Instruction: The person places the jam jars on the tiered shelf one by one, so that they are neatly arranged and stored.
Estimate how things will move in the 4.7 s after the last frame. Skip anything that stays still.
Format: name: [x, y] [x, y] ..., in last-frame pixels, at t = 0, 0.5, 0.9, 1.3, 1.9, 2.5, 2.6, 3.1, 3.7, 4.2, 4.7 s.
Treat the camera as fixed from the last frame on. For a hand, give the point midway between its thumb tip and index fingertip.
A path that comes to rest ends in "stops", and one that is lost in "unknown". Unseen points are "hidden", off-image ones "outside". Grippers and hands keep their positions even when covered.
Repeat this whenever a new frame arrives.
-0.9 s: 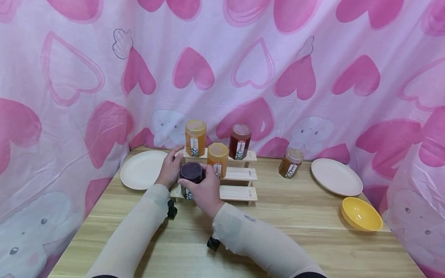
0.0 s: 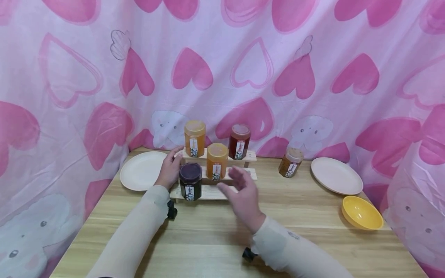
amber-brown jam jar: [291, 163] [291, 163] [291, 163] [290, 163] [290, 163] [287, 162] [286, 163] [275, 168] [258, 177] [245, 183] [239, 185]
right hand: [225, 176] [289, 151] [299, 148] [297, 151] [295, 153] [293, 149] [291, 150] [281, 155] [261, 165] [245, 172] [241, 174]

